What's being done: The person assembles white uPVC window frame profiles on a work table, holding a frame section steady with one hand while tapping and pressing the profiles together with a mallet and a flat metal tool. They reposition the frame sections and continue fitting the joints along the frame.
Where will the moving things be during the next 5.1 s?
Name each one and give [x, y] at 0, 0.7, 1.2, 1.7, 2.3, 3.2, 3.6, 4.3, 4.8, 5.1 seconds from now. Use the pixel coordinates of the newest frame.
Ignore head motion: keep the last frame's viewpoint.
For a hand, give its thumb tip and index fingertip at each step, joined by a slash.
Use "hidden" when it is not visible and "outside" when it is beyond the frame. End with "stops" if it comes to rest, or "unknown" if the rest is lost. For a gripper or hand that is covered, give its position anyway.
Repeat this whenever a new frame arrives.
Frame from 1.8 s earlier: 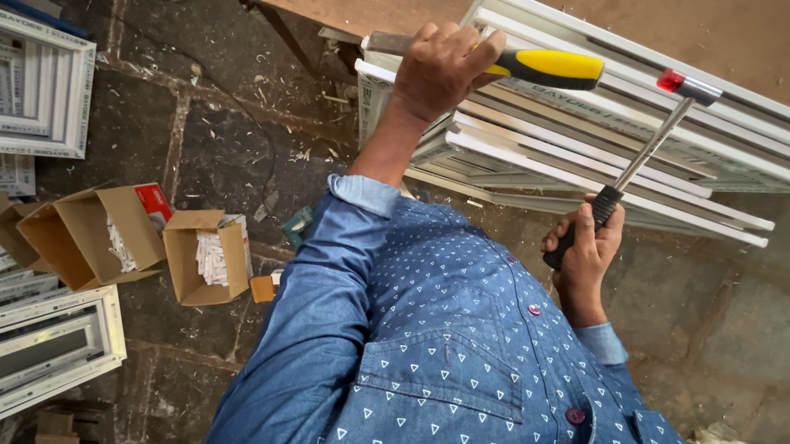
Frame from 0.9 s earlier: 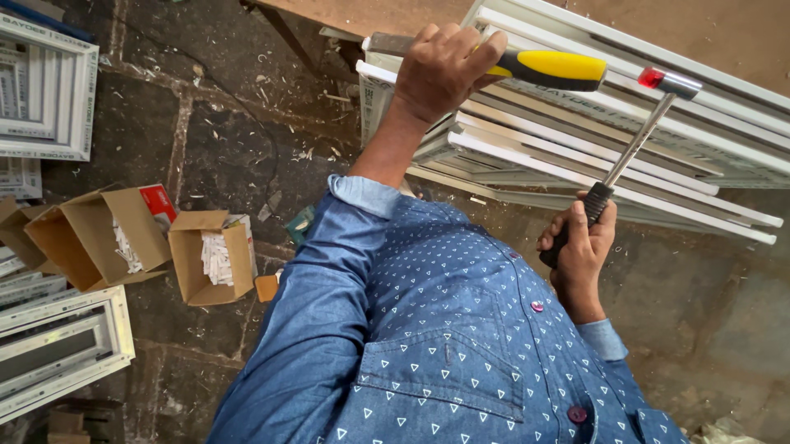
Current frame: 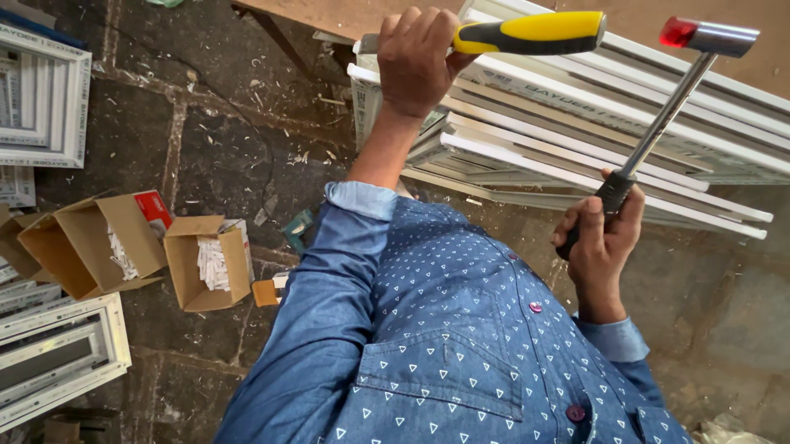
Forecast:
chisel with yellow and black handle: [479, 38] [476, 29] [473, 31] [464, 32] [461, 33] [465, 33] [462, 35] [457, 44] [463, 11] outside
red-tipped metal mallet with black grip: [653, 136] [763, 206] [750, 193] [605, 118] [759, 191] [686, 209] [665, 196] [616, 142] [615, 146] [620, 130]
left hand: [492, 42]/[448, 34] [492, 33]/[440, 24] [488, 31]/[439, 27] [484, 34]/[431, 28] [479, 29]/[425, 33] [485, 28]/[436, 29] [482, 27]/[432, 29] [484, 29]/[438, 24] [483, 1]/[432, 3] outside
right hand: [591, 199]/[605, 175] [668, 191]/[663, 184] [693, 190]/[693, 174] [565, 190]/[583, 182] [701, 194]/[689, 191] [648, 188]/[631, 194] [611, 193]/[630, 179] [569, 191]/[576, 179] [572, 192]/[576, 181] [578, 183]/[588, 179]

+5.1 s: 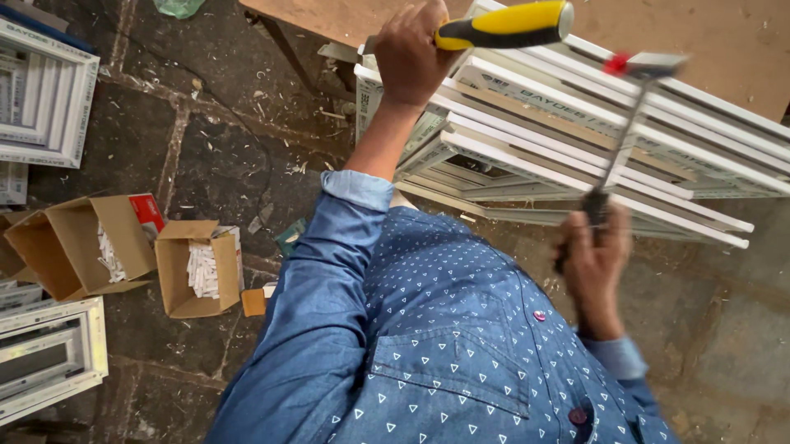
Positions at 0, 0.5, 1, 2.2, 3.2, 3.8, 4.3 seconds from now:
chisel with yellow and black handle: [464, 32] [440, 17] [452, 9] [444, 3] outside [304, 42] [350, 85]
red-tipped metal mallet with black grip: [616, 163] [700, 131] [699, 124] [706, 84] [685, 104] [596, 98] [604, 112]
left hand: [480, 25]/[434, 28] [460, 13]/[426, 17] [471, 10]/[426, 15] [464, 4]/[432, 8] outside [344, 48]/[349, 45] [350, 80]/[362, 62]
right hand: [577, 211]/[586, 208] [638, 175]/[658, 160] [630, 164]/[644, 149] [648, 129]/[657, 125] [619, 154]/[632, 148] [537, 155]/[555, 147] [547, 137]/[567, 142]

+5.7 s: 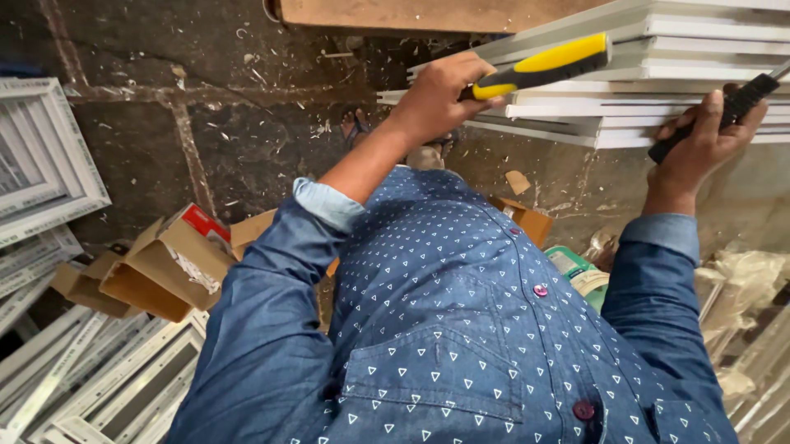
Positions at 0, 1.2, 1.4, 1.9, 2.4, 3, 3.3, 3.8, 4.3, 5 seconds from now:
chisel with yellow and black handle: [491, 86] [488, 67] [489, 64] [499, 92] [495, 98] [488, 105] [493, 104] [486, 64] [481, 66] [494, 61]
red-tipped metal mallet with black grip: [768, 81] [776, 75] [779, 71] [781, 68] [781, 66] [778, 66] [777, 67] [777, 69] [784, 66] outside
left hand: [500, 102]/[493, 77] [506, 85]/[496, 100] [507, 88]/[496, 93] [500, 94]/[506, 75] [484, 87]/[503, 79] [482, 91]/[503, 77] [484, 94]/[499, 82] [517, 85]/[498, 96] [507, 104]/[498, 63] [519, 81]/[512, 69]
right hand: [717, 89]/[737, 81] [722, 85]/[734, 88] [725, 81]/[734, 86] [727, 77]/[732, 86] [726, 78]/[734, 84] [725, 78]/[733, 83] [723, 78]/[731, 84] [723, 81]/[731, 85] [733, 74]/[740, 78] [741, 69]/[751, 67]

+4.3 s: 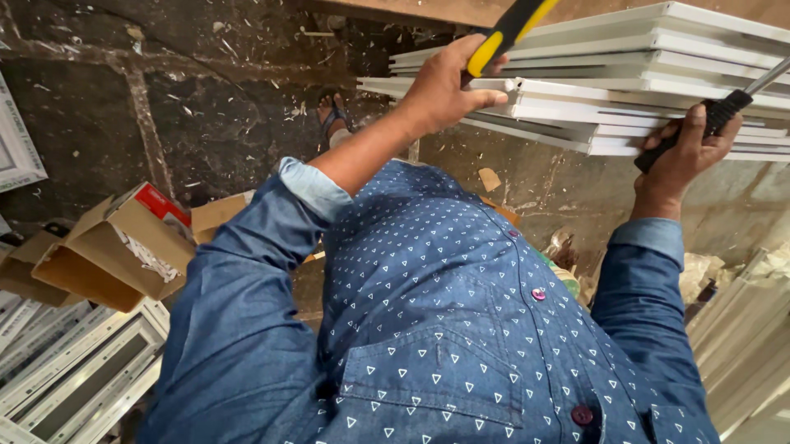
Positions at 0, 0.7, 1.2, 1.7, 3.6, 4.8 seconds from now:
chisel with yellow and black handle: [481, 59] [494, 55] [501, 44] [515, 53] [457, 52] [464, 93]
red-tipped metal mallet with black grip: [752, 89] [762, 80] outside outside [703, 38] [693, 44]
left hand: [505, 101]/[499, 58] [518, 79]/[511, 66] [540, 81]/[515, 57] [522, 72]/[512, 38] [472, 16]/[458, 29] [516, 78]/[495, 86]
right hand: [708, 92]/[712, 96] [715, 88]/[723, 87] [735, 84]/[737, 81] [724, 85]/[728, 85] [651, 80]/[650, 78] [648, 80]/[645, 77]

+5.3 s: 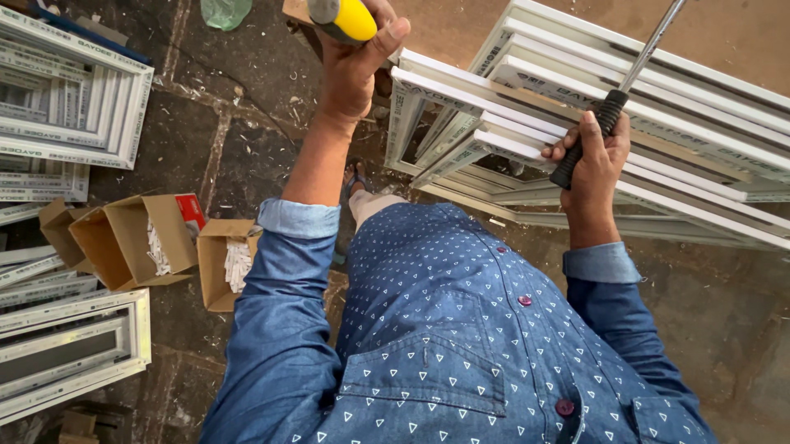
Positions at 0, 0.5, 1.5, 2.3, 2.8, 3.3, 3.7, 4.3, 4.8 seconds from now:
chisel with yellow and black handle: [353, 25] [362, 29] [385, 30] [350, 34] [368, 56] [368, 43] [512, 116] [495, 94] [490, 111]
red-tipped metal mallet with black grip: [628, 81] [628, 80] [646, 30] [670, 44] [615, 76] [619, 82] stops
left hand: [403, 30]/[386, 33] [411, 36]/[395, 37] [433, 38]/[411, 40] [386, 35]/[373, 42] [395, 56]/[393, 64] [403, 36]/[375, 31] [544, 145]/[582, 122] [526, 122]/[556, 79] [526, 136]/[553, 95]
right hand: [590, 114]/[591, 116] [587, 115]/[590, 116] [620, 129]/[643, 89] [619, 130]/[639, 105] [580, 122]/[585, 113] [584, 122]/[590, 110] [583, 124]/[585, 120] [585, 121]/[586, 109] [589, 120]/[590, 109]

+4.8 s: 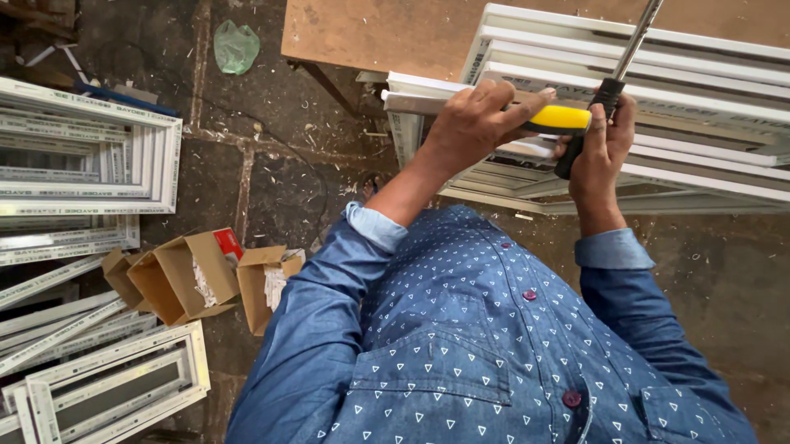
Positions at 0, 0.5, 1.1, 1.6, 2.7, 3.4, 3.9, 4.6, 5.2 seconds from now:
chisel with yellow and black handle: [491, 112] [489, 111] [491, 107] [486, 110] [485, 108] [487, 107] [484, 108] [501, 139] [484, 118]
red-tipped metal mallet with black grip: [622, 65] [630, 65] [650, 64] [585, 207] [617, 219] [609, 212] [619, 216] [643, 203] [601, 192]
left hand: [532, 132]/[553, 88] [527, 130]/[553, 90] [532, 128]/[535, 92] [523, 133]/[517, 99] [521, 129]/[515, 96] [520, 129]/[517, 94] [519, 131]/[515, 96] [529, 161]/[535, 132] [519, 144]/[527, 107]
right hand: [598, 105]/[599, 93] [605, 103]/[603, 94] [632, 100]/[618, 92] [578, 242]/[578, 224] [582, 248]/[588, 232] [558, 243]/[572, 228] [572, 241]/[588, 226] [596, 232]/[615, 221] [569, 225]/[585, 211]

